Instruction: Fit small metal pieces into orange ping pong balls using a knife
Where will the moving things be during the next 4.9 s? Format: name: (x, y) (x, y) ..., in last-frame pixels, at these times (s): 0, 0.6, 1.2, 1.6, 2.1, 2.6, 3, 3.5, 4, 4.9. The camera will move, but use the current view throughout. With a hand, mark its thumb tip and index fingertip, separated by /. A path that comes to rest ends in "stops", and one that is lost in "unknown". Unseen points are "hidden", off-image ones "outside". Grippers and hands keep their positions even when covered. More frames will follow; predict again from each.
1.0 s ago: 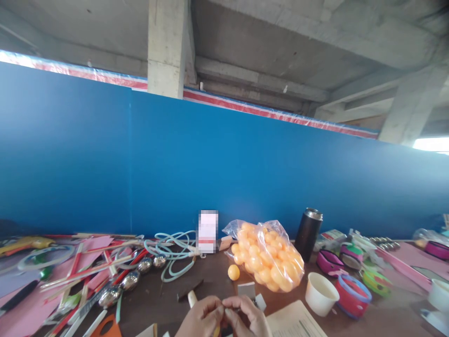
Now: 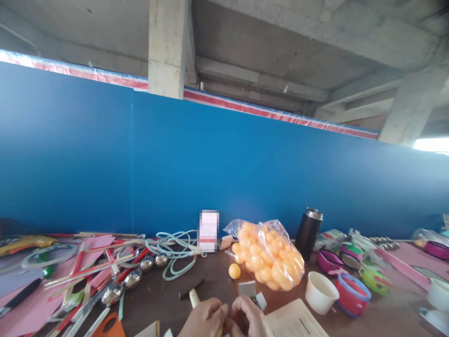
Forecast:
orange ping pong ball studded with metal tacks: (219, 333) (214, 302) (218, 300) (221, 304) (220, 305) (220, 307) (220, 308) (221, 310) (220, 309) (219, 303)
left hand: (230, 305)/(221, 323) (215, 287)/(221, 286) (216, 290)/(224, 282) (218, 292)/(230, 294) (221, 292)/(229, 293) (222, 295)/(229, 294) (221, 296)/(228, 294) (221, 296)/(228, 294) (220, 296)/(229, 294) (219, 291)/(224, 287)
right hand: (225, 320)/(234, 323) (225, 309)/(228, 317) (229, 304)/(230, 311) (230, 303)/(231, 310) (228, 304)/(229, 312) (227, 305)/(229, 314) (228, 306)/(229, 316) (229, 305)/(231, 316) (228, 305)/(230, 315) (225, 307)/(228, 317)

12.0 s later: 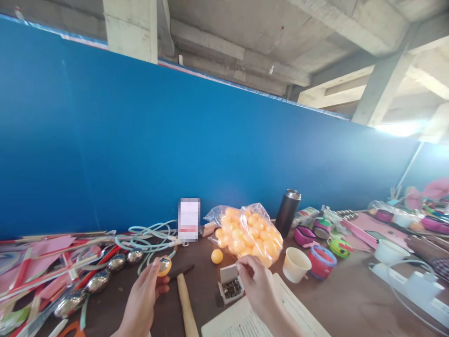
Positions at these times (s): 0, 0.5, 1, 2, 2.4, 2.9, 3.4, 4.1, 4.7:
orange ping pong ball studded with metal tacks: (163, 267) (166, 266) (167, 268) (170, 269) (170, 269) (184, 274) (194, 291) stops
left hand: (165, 262)/(164, 262) (165, 260)/(167, 261) (166, 260)/(169, 262) (168, 261)/(172, 261) (168, 262)/(172, 261) (180, 266)/(188, 259) (193, 276)/(201, 277) (195, 277)/(202, 280) (195, 276)/(202, 282)
right hand: (241, 264)/(238, 269) (237, 289)/(237, 297) (234, 287)/(237, 296) (237, 284)/(234, 288) (238, 283)/(234, 286) (219, 279)/(220, 289) (225, 274)/(223, 281) (232, 284)/(233, 289) (231, 285)/(229, 288)

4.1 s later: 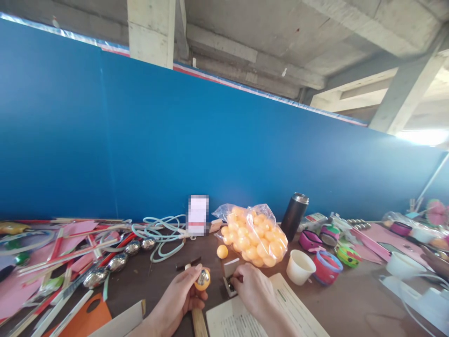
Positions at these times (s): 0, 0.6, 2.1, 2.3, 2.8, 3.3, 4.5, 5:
right hand: (236, 278)/(236, 283) (236, 278)/(233, 282) (221, 273)/(217, 274) (214, 275)/(211, 286) (214, 275)/(215, 279) (212, 275)/(214, 280) (215, 272)/(214, 280) (218, 282)/(210, 279)

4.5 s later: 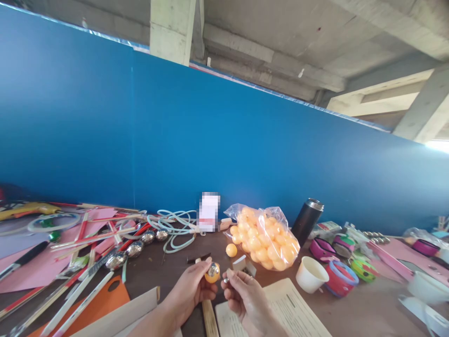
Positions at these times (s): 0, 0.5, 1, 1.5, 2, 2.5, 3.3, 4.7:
orange ping pong ball studded with metal tacks: (213, 272) (212, 273) (212, 273) (213, 274) (212, 276) (212, 276) (212, 276) (185, 245)
small metal thumbtack: (225, 277) (223, 276) (222, 275) (220, 275) (216, 272) (216, 272) (217, 272) hidden
left hand: (212, 259)/(217, 271) (212, 257)/(218, 270) (212, 257)/(218, 271) (213, 257)/(220, 271) (214, 258)/(219, 275) (213, 257)/(218, 276) (213, 258)/(218, 277) (185, 240)/(185, 240)
right hand: (227, 269)/(226, 276) (230, 279)/(222, 275) (229, 275)/(223, 278) (223, 273)/(224, 278) stops

